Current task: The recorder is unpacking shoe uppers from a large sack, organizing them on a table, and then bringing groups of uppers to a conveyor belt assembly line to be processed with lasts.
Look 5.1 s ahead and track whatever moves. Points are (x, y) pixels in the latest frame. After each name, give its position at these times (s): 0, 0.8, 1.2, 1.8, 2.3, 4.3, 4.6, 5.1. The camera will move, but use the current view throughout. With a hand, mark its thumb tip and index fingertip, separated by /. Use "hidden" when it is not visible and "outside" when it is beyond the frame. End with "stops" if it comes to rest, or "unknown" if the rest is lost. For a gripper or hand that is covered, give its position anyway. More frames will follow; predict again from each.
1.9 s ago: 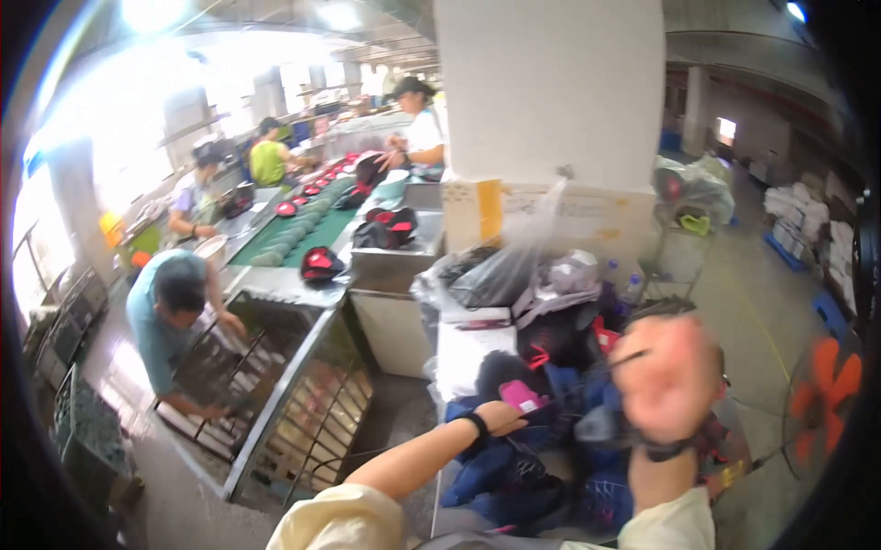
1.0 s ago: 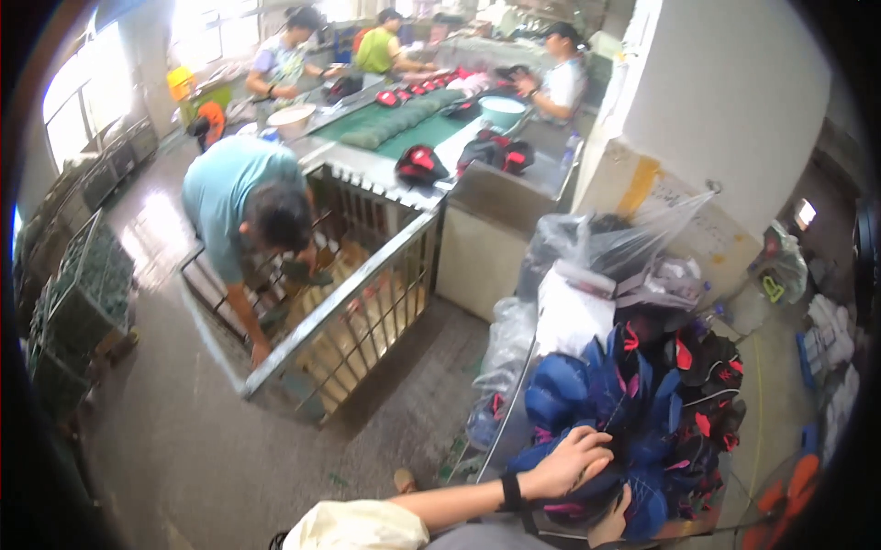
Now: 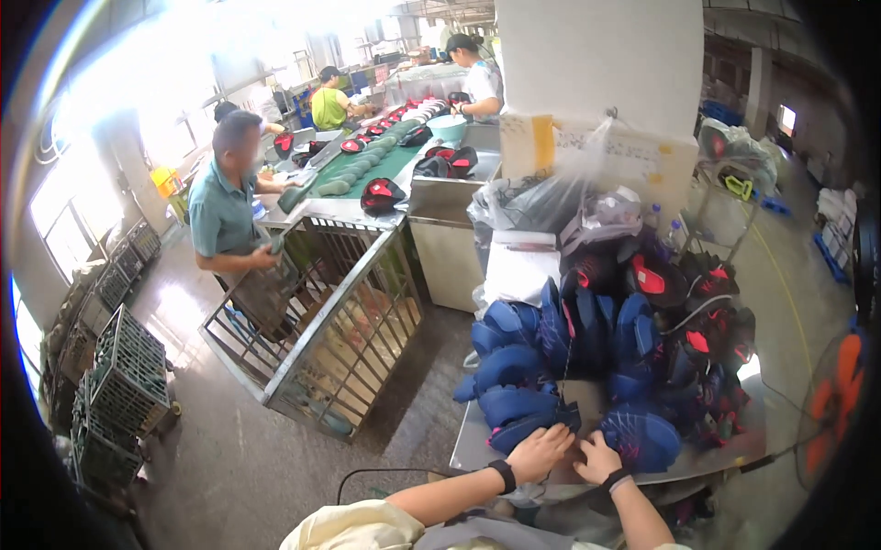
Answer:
bundle of navy and pink shoe uppers: (530, 364) (494, 379) (364, 391) (284, 347) (167, 317) (163, 323) (165, 283) (194, 243)
black cord: (570, 419) (556, 435) (348, 303) (278, 309) (121, 309) hidden hidden hidden
left hand: (560, 455)/(572, 434) (491, 432)/(490, 436) (336, 295)/(339, 320) (282, 298)/(282, 316) (103, 291)/(115, 320) (162, 321)/(164, 321) (164, 288)/(165, 288) (184, 245)/(186, 243)
right hand: (576, 466)/(579, 444) (595, 452)/(591, 435) (584, 446)/(577, 436) (377, 384)/(379, 353) (293, 346)/(292, 327) (203, 315)/(206, 317) (163, 282)/(162, 282) (182, 247)/(184, 245)

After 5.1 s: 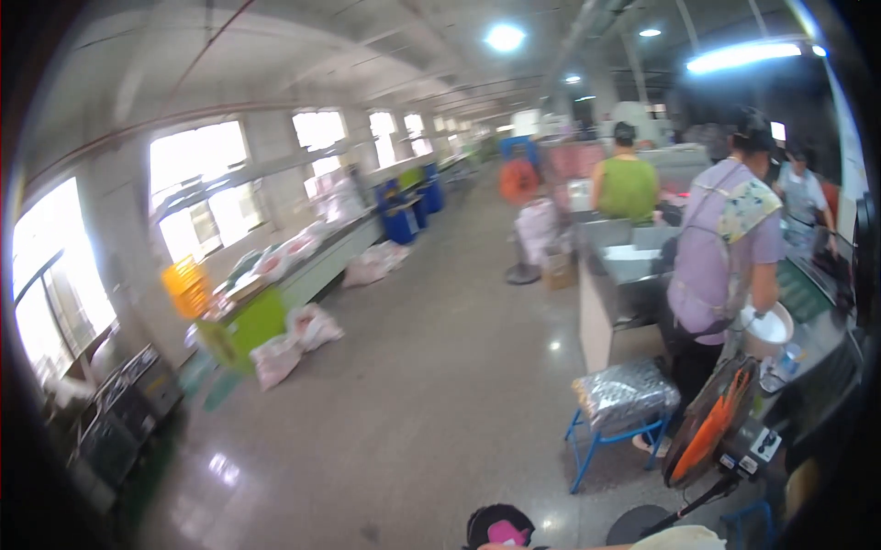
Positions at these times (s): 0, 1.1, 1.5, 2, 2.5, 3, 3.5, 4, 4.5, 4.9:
bundle of navy and pink shoe uppers: (501, 531) (508, 264) (589, 168) (624, 217) (627, 253) (632, 256) (632, 256) hidden hidden hidden
black cord: hidden hidden (578, 161) (603, 165) (616, 215) (576, 302) (476, 394) (489, 485) outside outside
left hand: outside/(495, 549) (507, 237)/(507, 242) (565, 144)/(572, 151) (608, 161)/(606, 169) (615, 220)/(612, 222) (605, 237)/(616, 233) (483, 362)/(483, 367) (454, 465)/(443, 466) outside unknown
right hand: outside (502, 283)/(510, 268) (587, 178)/(585, 178) (648, 219)/(648, 223) (641, 263)/(642, 271) (519, 264)/(522, 277) (431, 376)/(433, 377) (448, 479)/(451, 481) outside unknown

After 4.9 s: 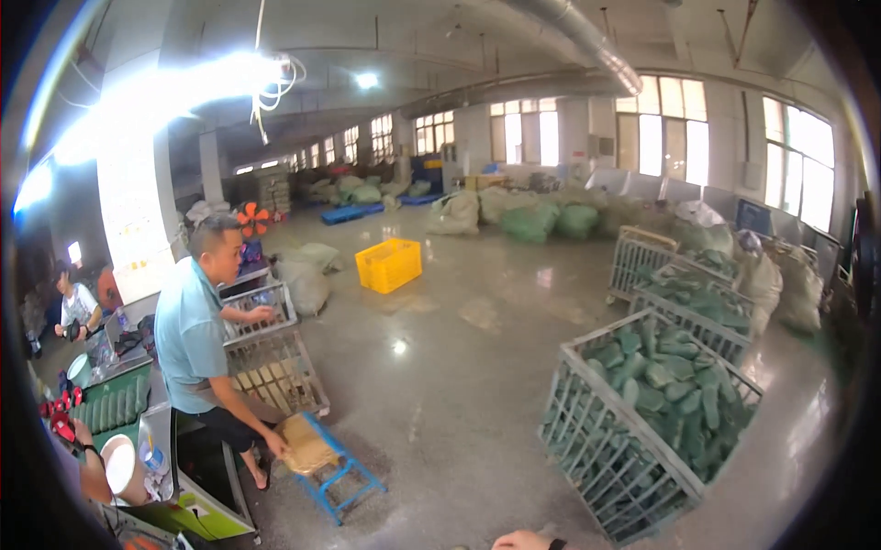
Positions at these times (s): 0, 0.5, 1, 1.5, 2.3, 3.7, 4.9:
black cord: outside outside (494, 484) (378, 542) (416, 414) (459, 279) hidden
left hand: outside (441, 504)/(438, 506) (478, 483)/(475, 486) (384, 549)/outside (413, 409)/(420, 417) (461, 282)/(461, 289) (406, 286)/(405, 290)
right hand: outside (512, 502)/(513, 498) (498, 546)/(498, 548) (547, 529)/(551, 532) (425, 433)/(425, 437) (462, 272)/(461, 272) (411, 255)/(408, 258)

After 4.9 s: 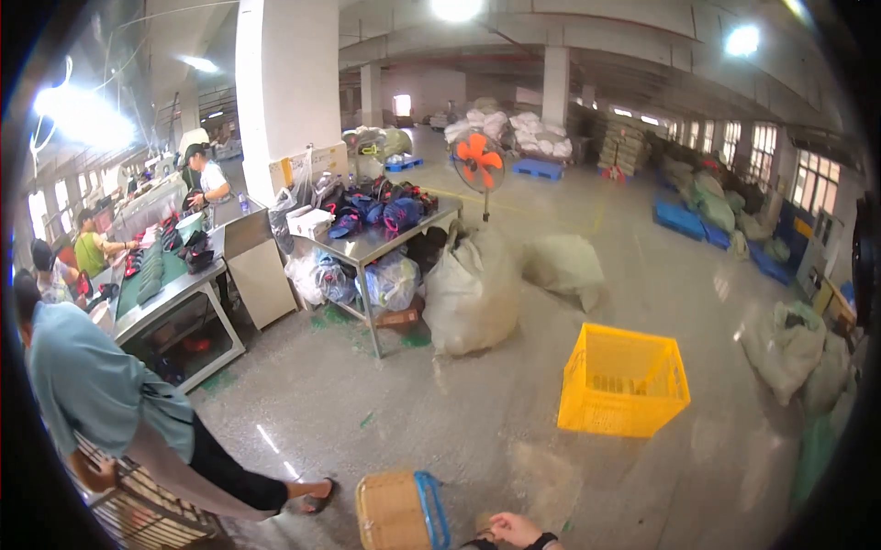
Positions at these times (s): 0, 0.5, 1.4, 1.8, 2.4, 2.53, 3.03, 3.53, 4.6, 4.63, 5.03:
black cord: hidden (471, 408) (333, 274) (346, 246) (345, 225) (341, 219) (344, 222) (347, 209) (351, 223) (351, 224) (357, 212)
left hand: (382, 546)/(376, 544) (471, 412)/(466, 412) (342, 273)/(342, 274) (347, 240)/(346, 244) (345, 221)/(342, 223) (343, 216)/(339, 216) (345, 219)/(338, 219) (350, 211)/(345, 205) (351, 221)/(350, 220) (353, 223)/(352, 222) (359, 210)/(356, 214)
right hand: (494, 528)/(492, 520) (553, 446)/(553, 439) (414, 247)/(424, 245) (413, 222)/(420, 231) (413, 226)/(422, 231) (413, 221)/(424, 228) (415, 223)/(423, 230) (410, 221)/(422, 225) (391, 220)/(404, 216) stops

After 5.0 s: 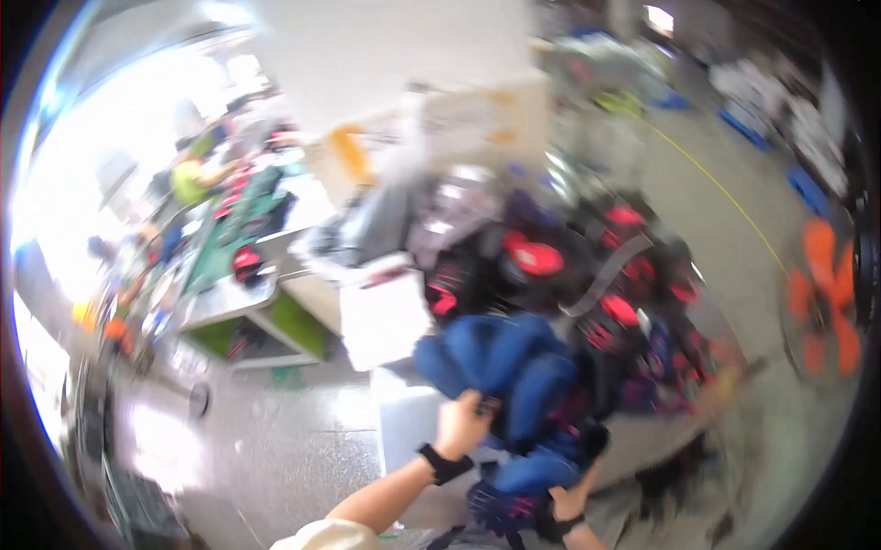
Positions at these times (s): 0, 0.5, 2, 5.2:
black cord: (486, 406) (307, 396) (262, 176) hidden
stack of navy shoe uppers: (516, 399) (358, 354) (285, 163) hidden
left hand: (493, 403)/(479, 409) (320, 383)/(314, 377) (265, 163)/(267, 161) (737, 537)/(741, 535)
right hand: (553, 495)/(595, 449) (424, 451)/(453, 408) (286, 185)/(303, 150) unknown

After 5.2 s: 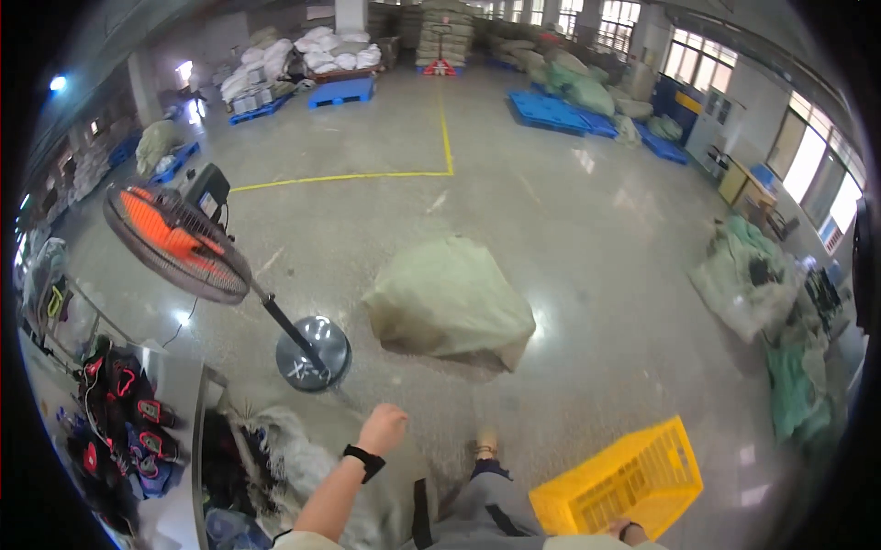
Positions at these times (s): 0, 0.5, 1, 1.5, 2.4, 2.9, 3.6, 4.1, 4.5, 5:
pale green woven sack: (449, 302) (449, 302) (438, 295) (459, 284) (524, 370) (513, 374) (481, 388) (482, 393) (496, 367) (497, 387)
bundle of black and red shoe uppers: hidden hidden hidden hidden hidden (534, 360) (493, 414) (501, 432) (570, 354) (731, 234)
left hand: (387, 437)/(392, 429) (415, 304)/(401, 297) (420, 294)/(419, 297) (522, 299)/(522, 300) (603, 399)/(594, 405) (566, 361)/(556, 361) (487, 443)/(490, 446) (500, 445)/(491, 452) (571, 375)/(556, 380) unknown
right hand: (596, 518)/(598, 511) (536, 317)/(534, 320) (541, 291)/(542, 293) (473, 284)/(478, 277) (537, 312)/(524, 316) (529, 283)/(522, 294) (501, 300)/(491, 302) (507, 302)/(498, 304) (520, 309)/(510, 315) (507, 295)/(488, 291)

